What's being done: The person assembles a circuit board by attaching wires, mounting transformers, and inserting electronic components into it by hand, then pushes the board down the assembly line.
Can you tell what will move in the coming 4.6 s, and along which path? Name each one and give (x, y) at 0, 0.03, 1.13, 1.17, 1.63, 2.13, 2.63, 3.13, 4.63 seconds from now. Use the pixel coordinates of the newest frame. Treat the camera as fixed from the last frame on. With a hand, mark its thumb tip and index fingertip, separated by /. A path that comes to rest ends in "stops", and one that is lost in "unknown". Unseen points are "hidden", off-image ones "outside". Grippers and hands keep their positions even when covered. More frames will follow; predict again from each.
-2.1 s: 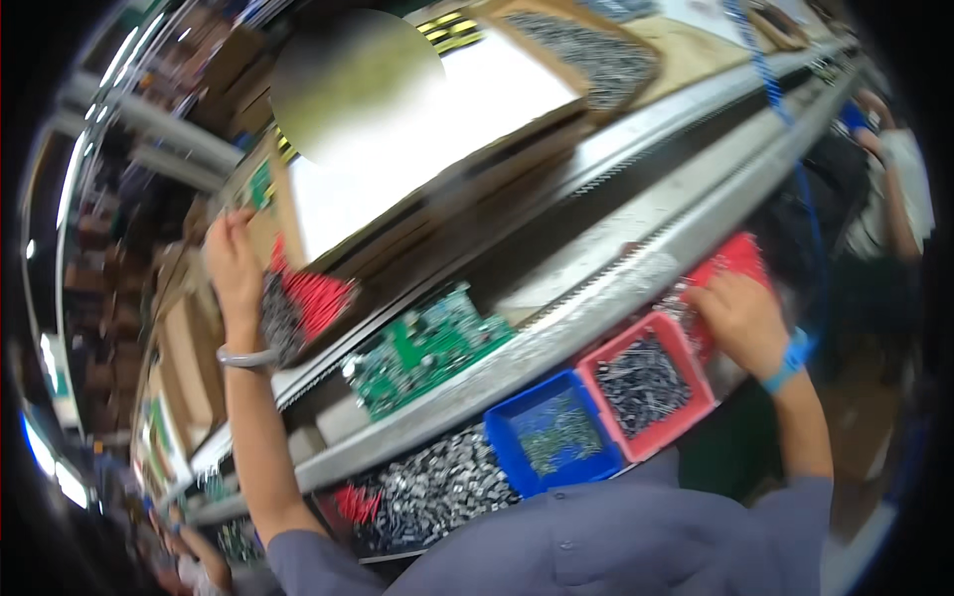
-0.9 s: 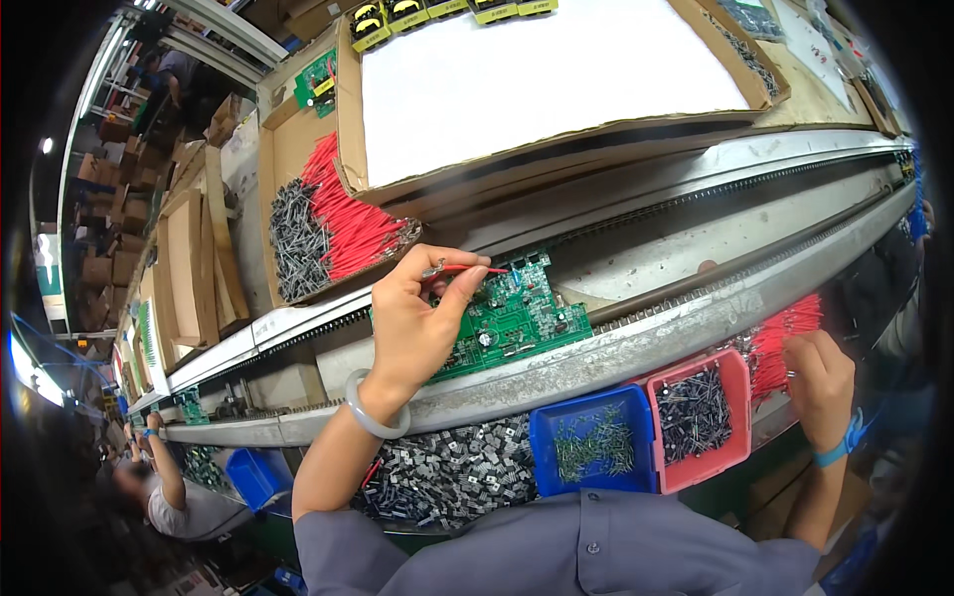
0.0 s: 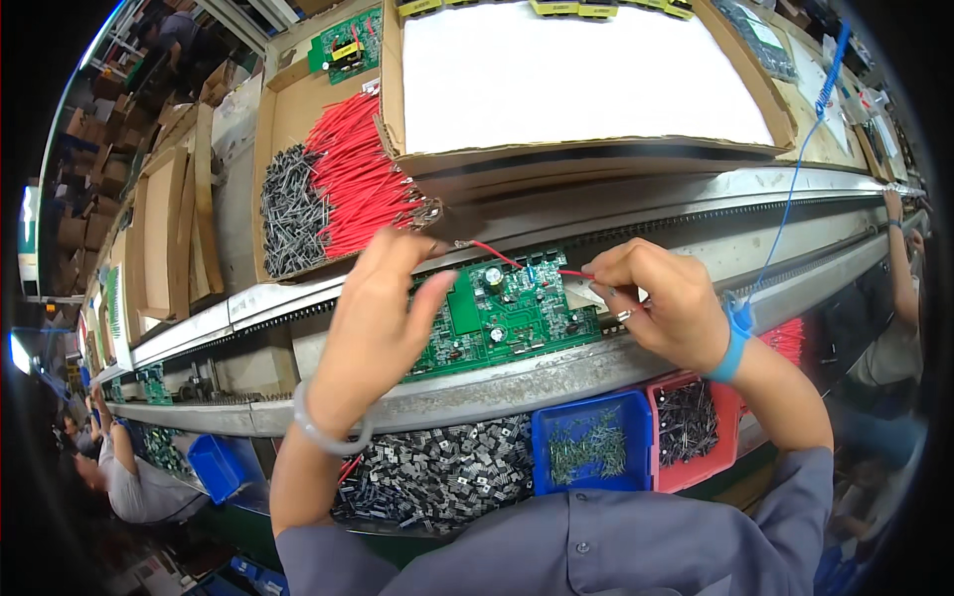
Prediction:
long red wire: hidden hidden (334, 309) (337, 309) (360, 300) (368, 281) (356, 292) stops
short red wire: (581, 274) (580, 272) (519, 257) stops
short red wire: hidden hidden (571, 270) (579, 274) (541, 308) (488, 349) (453, 294) (446, 290) (408, 300)
left hand: (445, 267)/(440, 246) (427, 271)/(426, 250) (362, 314)/(357, 297) (365, 314)/(358, 296) (382, 303)/(378, 293) (393, 297)/(382, 286) (459, 547)/(457, 523) outside outside
right hand: (614, 295)/(616, 286) (610, 289)/(611, 280) (563, 272)/(583, 261) (559, 276)/(579, 264) (553, 316)/(550, 302) (507, 349)/(497, 333) (470, 300)/(466, 293) (467, 295)/(468, 290) (624, 50)/(582, 23)

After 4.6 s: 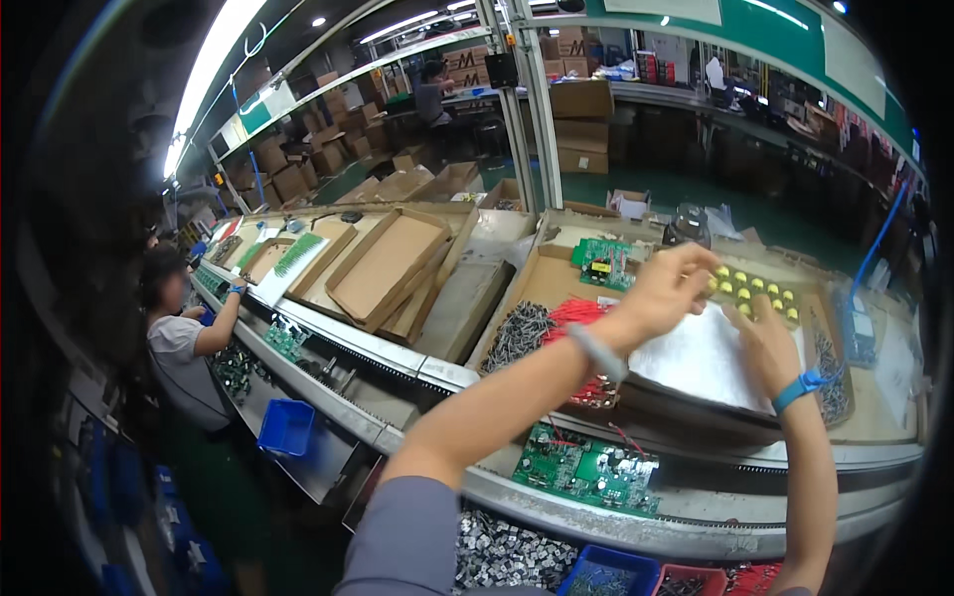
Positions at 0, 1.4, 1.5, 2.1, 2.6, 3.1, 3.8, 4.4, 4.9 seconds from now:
yellow transformer: hidden (663, 483) (660, 487) (649, 488) (624, 471) stops
left hand: (708, 289)/(714, 271) (519, 458)/(537, 438) (524, 462)/(543, 444) (531, 466)/(552, 451) (527, 464)/(554, 449) (529, 470)/(551, 447) (395, 486)/(407, 474) (385, 476)/(387, 468) (487, 440)/(494, 434)
right hand: (754, 338)/(738, 313) (671, 510)/(680, 478) (666, 514)/(676, 483) (655, 514)/(664, 484) (640, 493)/(635, 470) (627, 494)/(623, 472) (664, 509)/(659, 484) (777, 590)/(780, 581) (781, 594)/(784, 588)

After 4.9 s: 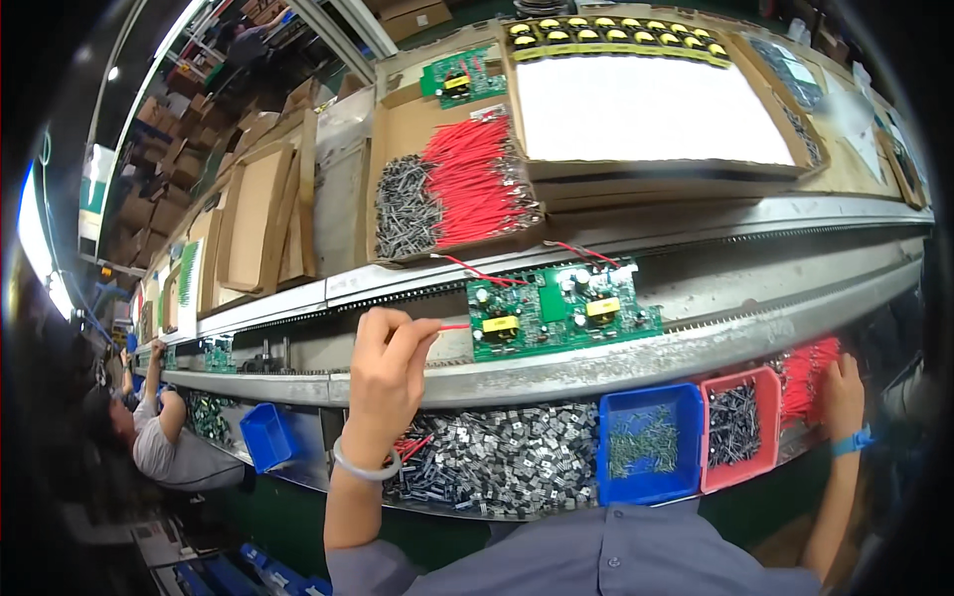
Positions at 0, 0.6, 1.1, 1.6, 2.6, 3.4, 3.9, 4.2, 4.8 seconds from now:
green circuit board: (558, 308) (558, 308) (558, 308) (558, 308) (602, 305) hidden hidden hidden hidden
green circuit board: (219, 355) (219, 355) (219, 355) (219, 355) (219, 355) (219, 355) (219, 355) (219, 355) (241, 336)
short red wire: (452, 326) (467, 328) (475, 329) (471, 328) hidden hidden hidden hidden hidden
short red wire: hidden hidden (644, 328) (588, 305) hidden hidden hidden hidden hidden
left hand: (429, 338)/(430, 329) (446, 336)/(457, 323) (461, 340)/(459, 332) (458, 348)/(424, 291) (504, 362)/(492, 289) (511, 335)/(507, 304) (508, 321)/(506, 297) (307, 318)/(303, 305) (209, 351)/(211, 349)
right hand: (835, 379)/(835, 372) (855, 344)/(861, 316) (661, 335)/(656, 309) (603, 310)/(598, 291) (542, 381)/(539, 347) unknown

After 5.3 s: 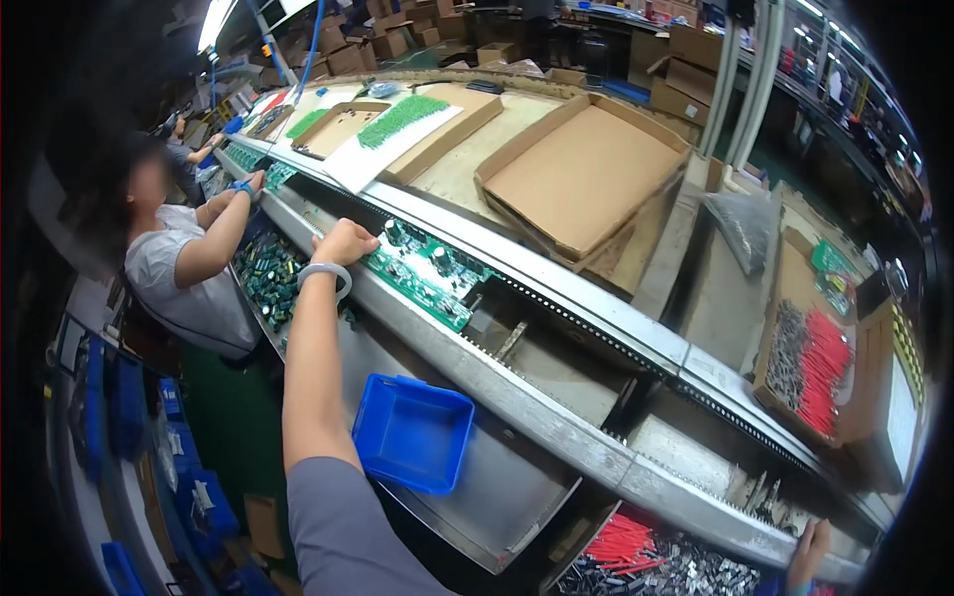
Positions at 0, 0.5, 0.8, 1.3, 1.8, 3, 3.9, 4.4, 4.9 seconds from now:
green circuit board: (428, 271) (503, 326) (575, 362) (692, 443) (735, 474) stops
small gray leaded component: hidden hidden hidden hidden hidden hidden (716, 505) (719, 486) (726, 480)
left hand: (378, 244)/(372, 243) (444, 292)/(434, 292) (521, 331)/(504, 331) (659, 428)/(634, 427) (760, 352)/(754, 341) (787, 296)/(784, 288) (706, 506)/(716, 499) (712, 485)/(715, 481) (718, 481)/(722, 476)
right hand: (808, 522)/(808, 529) (799, 512)/(796, 524) (803, 512)/(806, 516) (769, 374)/(781, 349) (795, 355)/(795, 351) (788, 505)/(791, 494) (782, 509)/(782, 490) stops

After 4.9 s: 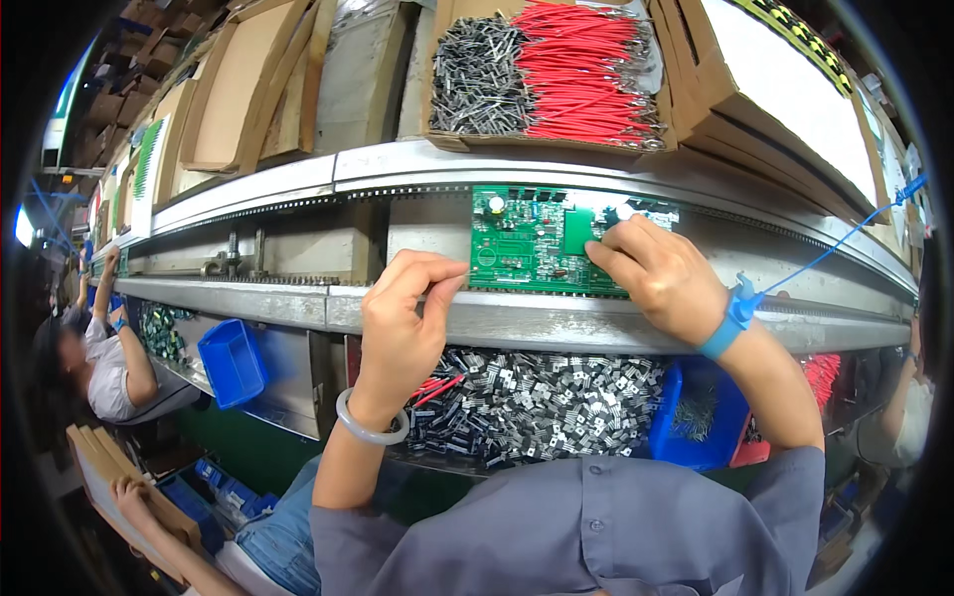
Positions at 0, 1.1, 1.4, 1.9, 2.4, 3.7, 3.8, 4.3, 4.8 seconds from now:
small gray leaded component: (470, 270) hidden hidden (485, 242) (483, 244) hidden hidden hidden hidden
small black leaded component: hidden hidden hidden hidden hidden hidden hidden (792, 366) (737, 276)
left hand: (454, 276)/(458, 267) (483, 264)/(490, 246) (479, 254)/(486, 242) (473, 251)/(480, 240) (473, 253)/(479, 241) (511, 266)/(509, 220) (524, 273)/(521, 227) (745, 421)/(752, 409) (748, 419)/(750, 410)
right hand: (623, 273)/(599, 249) (618, 254)/(605, 244) (622, 265)/(599, 248) (612, 274)/(599, 255) (608, 278)/(609, 271) (755, 399)/(756, 389) (757, 399)/(757, 389) (795, 377)/(801, 369) (745, 287)/(747, 280)

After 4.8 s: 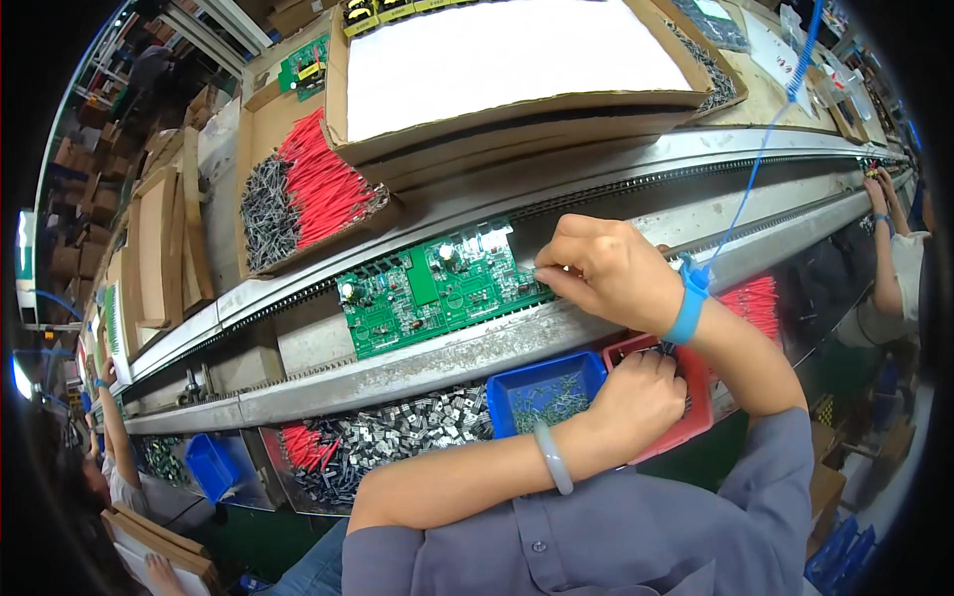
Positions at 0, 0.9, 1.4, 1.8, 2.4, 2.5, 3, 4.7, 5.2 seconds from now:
small black leaded component: hidden hidden (477, 420) (400, 357) (411, 315) (413, 314) (413, 315) hidden (414, 317)
left hand: (660, 400)/(660, 388) (621, 442)/(643, 425) (457, 417)/(468, 408) (389, 367)/(394, 342) (402, 317)/(398, 311) stops
right hand: (548, 277)/(550, 268) (539, 271)/(553, 267) (536, 271)/(551, 269) (530, 283)/(545, 272) (555, 430)/(563, 420) (555, 430)/(563, 420) (560, 423)/(563, 414) (552, 418)/(549, 410) (552, 419)/(551, 411)

